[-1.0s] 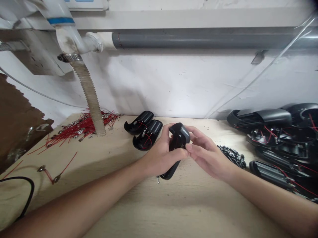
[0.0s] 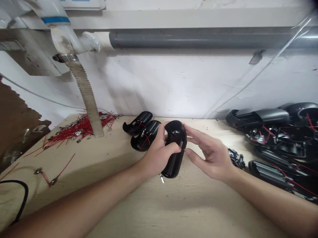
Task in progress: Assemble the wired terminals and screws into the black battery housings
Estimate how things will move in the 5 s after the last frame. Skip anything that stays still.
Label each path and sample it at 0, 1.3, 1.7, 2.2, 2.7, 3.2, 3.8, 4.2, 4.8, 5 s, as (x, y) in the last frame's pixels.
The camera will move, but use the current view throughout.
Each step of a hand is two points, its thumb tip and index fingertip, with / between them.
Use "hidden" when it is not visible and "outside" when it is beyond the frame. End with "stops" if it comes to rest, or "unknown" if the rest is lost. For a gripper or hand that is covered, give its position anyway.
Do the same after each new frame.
black battery housing with red wires: (174, 149) (172, 150) (172, 147) (177, 147) (182, 148) (183, 148) (184, 131) (181, 133) stops
black battery housing with red wires: (146, 136) (146, 136) (146, 136) (146, 136) (146, 136) (146, 136) (146, 136) (146, 136) (152, 130) (153, 131)
black battery housing with red wires: (138, 123) (138, 123) (138, 123) (138, 123) (138, 123) (138, 123) (138, 123) (138, 123) (147, 119) (147, 118)
left hand: (178, 148)/(177, 127) (183, 134)/(174, 131) (179, 132)/(172, 130) (178, 138)/(179, 125) (180, 141)/(182, 127) (181, 140)/(181, 126) (185, 147)/(182, 124) unknown
right hand: (187, 151)/(185, 125) (185, 145)/(186, 146) (183, 148)/(184, 145) (185, 144)/(181, 127) (186, 149)/(182, 132) (185, 148)/(181, 132) (188, 133)/(189, 124) (188, 133)/(187, 124) stops

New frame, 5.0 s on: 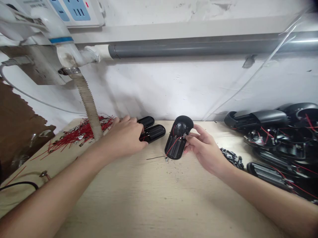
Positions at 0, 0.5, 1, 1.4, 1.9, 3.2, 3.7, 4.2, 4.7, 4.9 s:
black battery housing with red wires: (151, 134) (153, 139) (154, 140) (154, 140) (155, 140) hidden (152, 135) (145, 136) stops
left hand: (147, 141)/(141, 136) (148, 145)/(146, 137) (149, 147)/(150, 139) stops
right hand: (184, 137)/(183, 126) (183, 137)/(183, 127) (184, 136)/(184, 128) (184, 137)/(184, 128) (184, 136)/(184, 128) (187, 143)/(188, 131) stops

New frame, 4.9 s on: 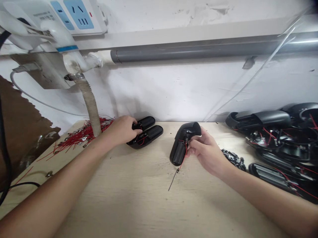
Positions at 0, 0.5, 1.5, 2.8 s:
left hand: (140, 131)/(137, 125) (140, 130)/(137, 126) (148, 150)/(146, 135) (147, 147)/(146, 135)

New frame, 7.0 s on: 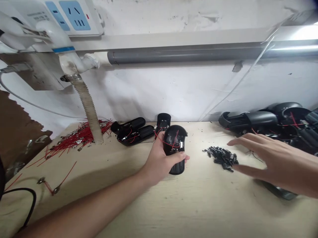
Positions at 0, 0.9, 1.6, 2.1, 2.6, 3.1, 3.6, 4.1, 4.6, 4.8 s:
small black plastic clip: hidden hidden hidden (203, 151) (182, 141) (181, 144) (181, 144) (181, 144) (182, 146) (182, 147)
left hand: (189, 152)/(176, 139) (180, 143)/(169, 139) (180, 142)/(172, 140) (179, 141)/(172, 138) (179, 140)/(170, 136) (179, 142)/(170, 136) (179, 143)/(171, 137) (180, 144)/(174, 140) (180, 145)/(174, 142) (181, 147)/(176, 140)
right hand: (234, 162)/(228, 144) (235, 154)/(223, 143) (208, 151)/(212, 153) (201, 154)/(202, 153) (182, 146)/(180, 141) (181, 148)/(180, 146) (180, 148)/(180, 145) (182, 146)/(181, 145) (182, 147)/(183, 147) (183, 147)/(182, 138)

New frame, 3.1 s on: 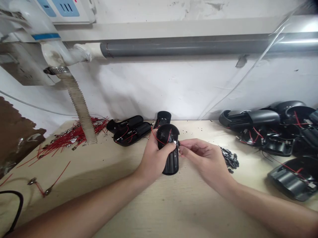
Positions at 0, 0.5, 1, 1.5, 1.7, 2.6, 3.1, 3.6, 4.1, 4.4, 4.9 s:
small black plastic clip: (179, 143) (179, 144) (179, 144) (180, 146) (180, 147) (181, 150) (182, 151) (181, 154) (181, 152) hidden hidden
left hand: (177, 142)/(168, 135) (177, 142)/(169, 136) (178, 144)/(172, 140) (178, 145)/(172, 142) (180, 147)/(174, 140) (187, 159)/(177, 141) (186, 156)/(176, 142) (187, 157)/(176, 140) (183, 156)/(176, 140) (184, 157)/(179, 139) (190, 164)/(183, 143)
right hand: (179, 148)/(178, 146) (179, 148)/(178, 145) (180, 147)/(179, 145) (181, 148)/(181, 147) (182, 148)/(180, 138) (183, 156)/(180, 144) (182, 154)/(183, 152) (182, 154)/(187, 154) (182, 154)/(186, 154) (181, 153)/(179, 136) (181, 157)/(174, 129)

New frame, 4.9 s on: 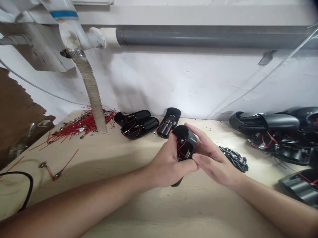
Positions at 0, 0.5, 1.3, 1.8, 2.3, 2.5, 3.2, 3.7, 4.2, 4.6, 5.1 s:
left hand: (200, 163)/(194, 141) (201, 165)/(193, 141) (193, 152)/(195, 140) (199, 163)/(190, 136) (198, 158)/(177, 124) (196, 157)/(174, 124) (199, 165)/(191, 133) (200, 165)/(194, 140) (215, 177)/(199, 133) (214, 170)/(196, 135) (209, 169)/(198, 138)

